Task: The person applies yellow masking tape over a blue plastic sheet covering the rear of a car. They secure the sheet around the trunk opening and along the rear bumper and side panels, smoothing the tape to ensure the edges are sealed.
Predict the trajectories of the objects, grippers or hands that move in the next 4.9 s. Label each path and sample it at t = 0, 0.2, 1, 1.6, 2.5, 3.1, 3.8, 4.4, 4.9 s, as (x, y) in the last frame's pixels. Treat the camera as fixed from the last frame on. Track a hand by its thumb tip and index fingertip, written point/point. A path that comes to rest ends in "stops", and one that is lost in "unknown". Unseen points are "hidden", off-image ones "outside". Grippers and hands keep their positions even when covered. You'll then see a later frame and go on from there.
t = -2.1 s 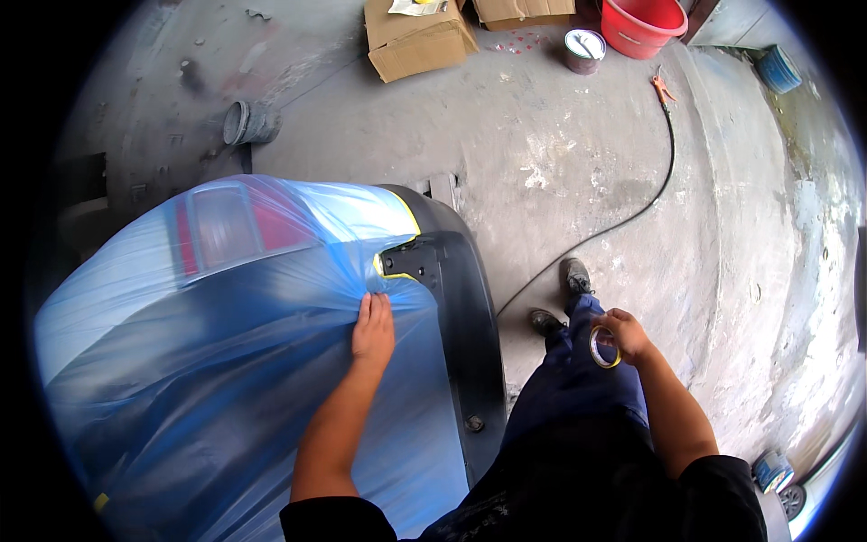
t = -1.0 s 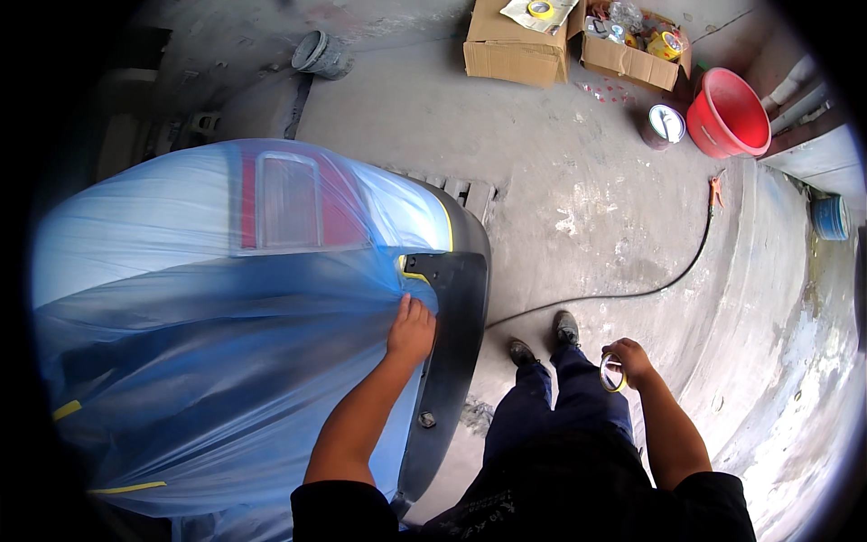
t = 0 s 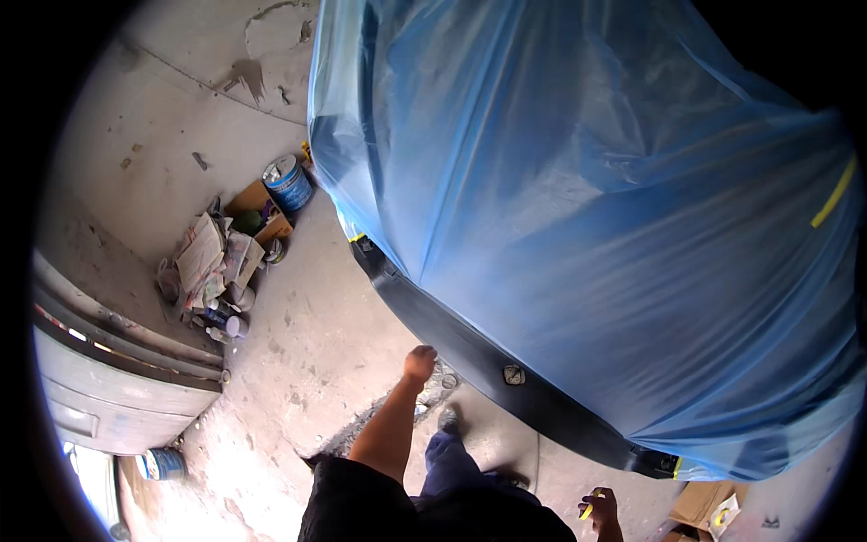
yellow masking tape roll: (589, 508) (595, 514) (547, 471) (524, 425) (402, 267) (468, 325) (491, 326) (486, 310) (631, 430)
left hand: (431, 352)/(431, 348) (414, 328)/(417, 326) (407, 250)/(405, 246) (436, 239)/(405, 228) (397, 271)/(398, 271) (400, 246)/(399, 250) (412, 241)/(412, 240) (397, 244)/(401, 246) (387, 235)/(392, 241)
right hand: (587, 499)/(595, 491) (590, 504)/(598, 492) (544, 466)/(552, 457) (521, 418)/(526, 411) (399, 279)/(408, 249) (461, 334)/(473, 318) (483, 336)/(496, 320) (476, 319)/(482, 306) (617, 430)/(624, 432)

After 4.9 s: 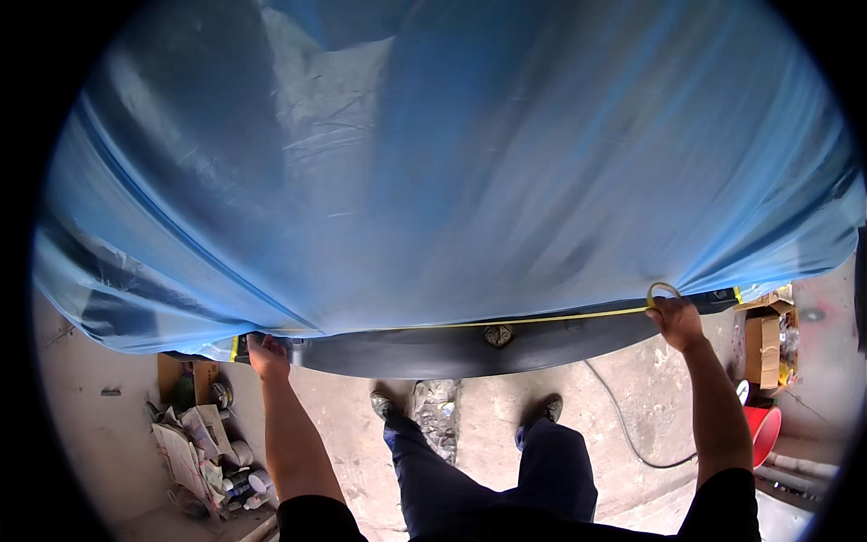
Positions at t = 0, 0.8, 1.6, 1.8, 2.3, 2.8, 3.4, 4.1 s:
yellow masking tape roll: (662, 298) (662, 278) (713, 299) (713, 280) (709, 266) (704, 263) hidden hidden
left hand: (248, 334)/(259, 333) (556, 290)/(550, 285) (562, 250)/(554, 247) (601, 262)/(594, 257) (689, 283)/(697, 270) (685, 267)/(700, 263) (686, 270)/(696, 254) (666, 328)/(676, 306)
right hand: (648, 311)/(657, 306) (647, 282)/(655, 283) (713, 300)/(712, 304) (715, 286)/(710, 287) (708, 277)/(703, 274) (701, 272)/(698, 269) (692, 304)/(693, 303) (656, 401)/(653, 401)

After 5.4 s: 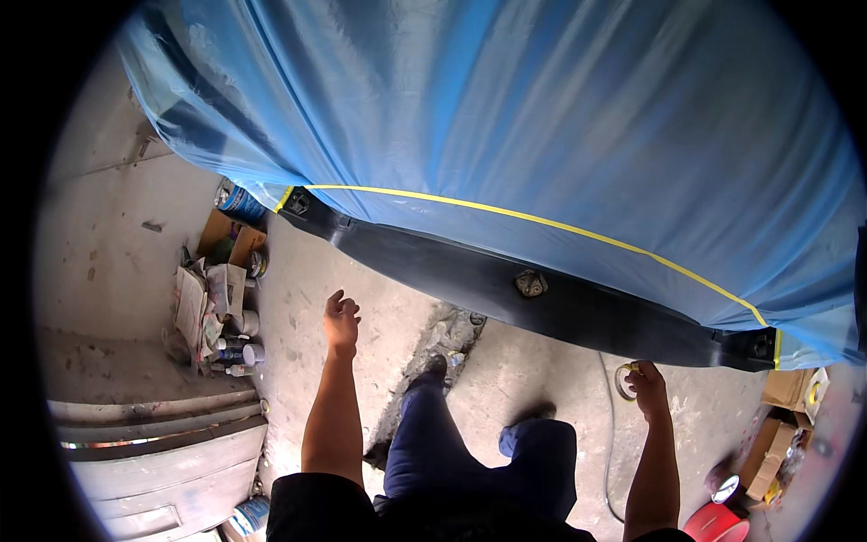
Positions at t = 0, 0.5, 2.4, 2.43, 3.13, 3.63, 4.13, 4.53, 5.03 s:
yellow masking tape roll: (627, 381) (541, 366) (390, 256) (400, 255) (421, 245) (435, 225) (434, 222) (494, 277) (523, 395)
left hand: (350, 301)/(343, 291) (342, 220)/(329, 214) (362, 235)/(363, 240) (362, 231)/(362, 236) (358, 212)/(357, 211) (363, 223)/(352, 215) (411, 208)/(408, 207) (417, 207)/(417, 208) (484, 281)/(485, 275)
right hand: (631, 378)/(629, 370) (539, 365)/(543, 352) (384, 264)/(393, 246) (392, 264)/(402, 246) (412, 259)/(418, 237) (431, 233)/(438, 222) (432, 210)/(439, 210) (506, 253)/(511, 255) (525, 388)/(542, 382)

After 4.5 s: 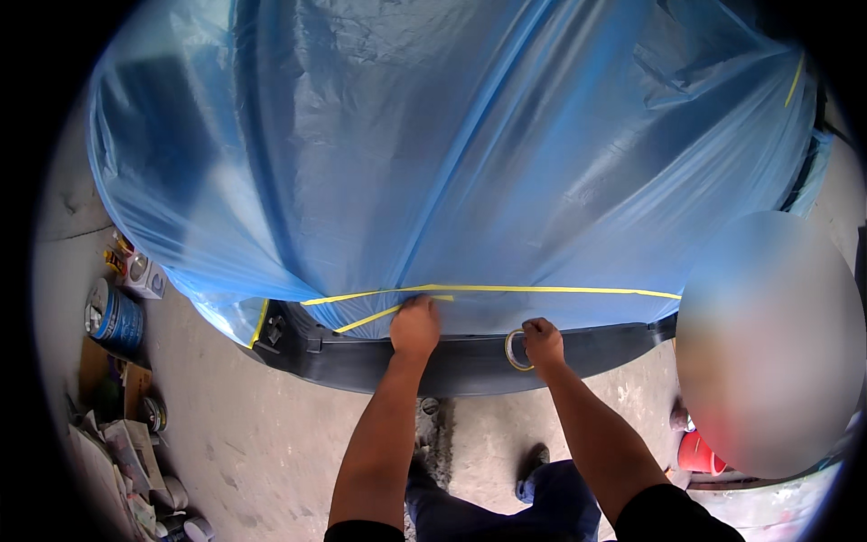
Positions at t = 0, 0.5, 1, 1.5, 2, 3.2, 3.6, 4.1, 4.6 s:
yellow masking tape roll: (519, 350) (576, 427) (619, 376) (647, 333) (637, 319) hidden (611, 374) (556, 408) (534, 340)
left hand: (434, 304)/(429, 305) (519, 356)/(512, 351) (624, 371)/(621, 367) (668, 312)/(668, 310) (662, 301)/(660, 300) (634, 307)/(645, 306) (595, 355)/(597, 348) (550, 407)/(544, 405) (475, 354)/(478, 357)
right hand: (527, 326)/(526, 327) (578, 421)/(580, 411) (621, 379)/(622, 371) (653, 338)/(644, 324) (645, 316)/(638, 307) (624, 349)/(622, 352) (606, 377)/(609, 372) (560, 415)/(562, 384) (531, 345)/(533, 335)

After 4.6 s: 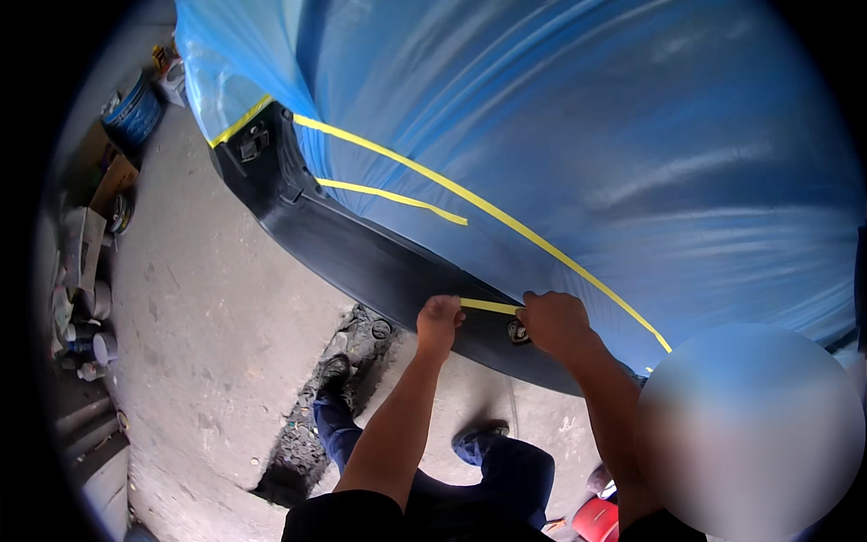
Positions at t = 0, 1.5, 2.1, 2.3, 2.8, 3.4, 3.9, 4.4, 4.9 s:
yellow masking tape roll: (528, 317) (516, 264) (516, 282) (557, 280) (560, 442) (545, 459) (554, 420) (614, 423) (621, 374)
left hand: (456, 298)/(456, 303) (466, 267)/(468, 257) (461, 269)/(463, 258) (460, 272)/(463, 264) (472, 246)/(476, 239) (486, 232)/(489, 221) (549, 423)/(547, 407) (589, 413)/(582, 414) (568, 367)/(563, 364)
right hand: (523, 321)/(531, 311) (520, 273)/(522, 259) (519, 278)/(518, 276) (565, 275)/(563, 274) (575, 431)/(572, 432) (556, 454)/(553, 453) (556, 435)/(569, 411) (619, 423)/(611, 408) (618, 380)/(612, 368)

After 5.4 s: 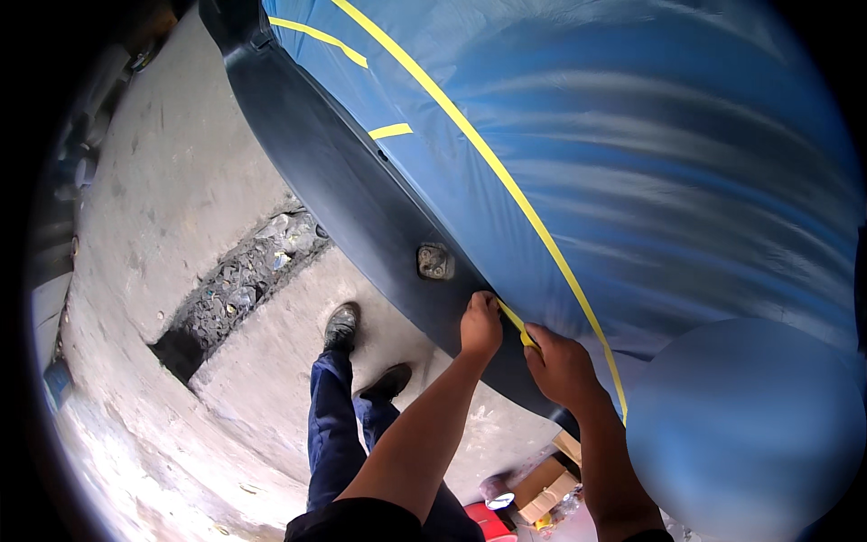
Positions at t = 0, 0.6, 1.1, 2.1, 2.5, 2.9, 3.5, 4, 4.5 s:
yellow masking tape roll: (531, 340) (539, 336) (542, 336) (569, 332) (561, 345) (560, 337) (558, 343) (561, 349) (585, 350)
left hand: (492, 302)/(489, 300) (499, 294)/(497, 296) (506, 300)/(507, 291) (539, 322)/(534, 314) (532, 323)/(529, 317) (534, 318)/(527, 316) (530, 323)/(523, 318) (529, 318)/(525, 320) (535, 310)/(530, 310)
right hand: (531, 351)/(530, 330) (537, 347)/(538, 326) (539, 344)/(543, 325) (569, 336)/(572, 335) (561, 343)/(564, 335) (564, 338)/(566, 331) (563, 342)/(564, 336) (559, 348)/(560, 347) (587, 354)/(590, 343)

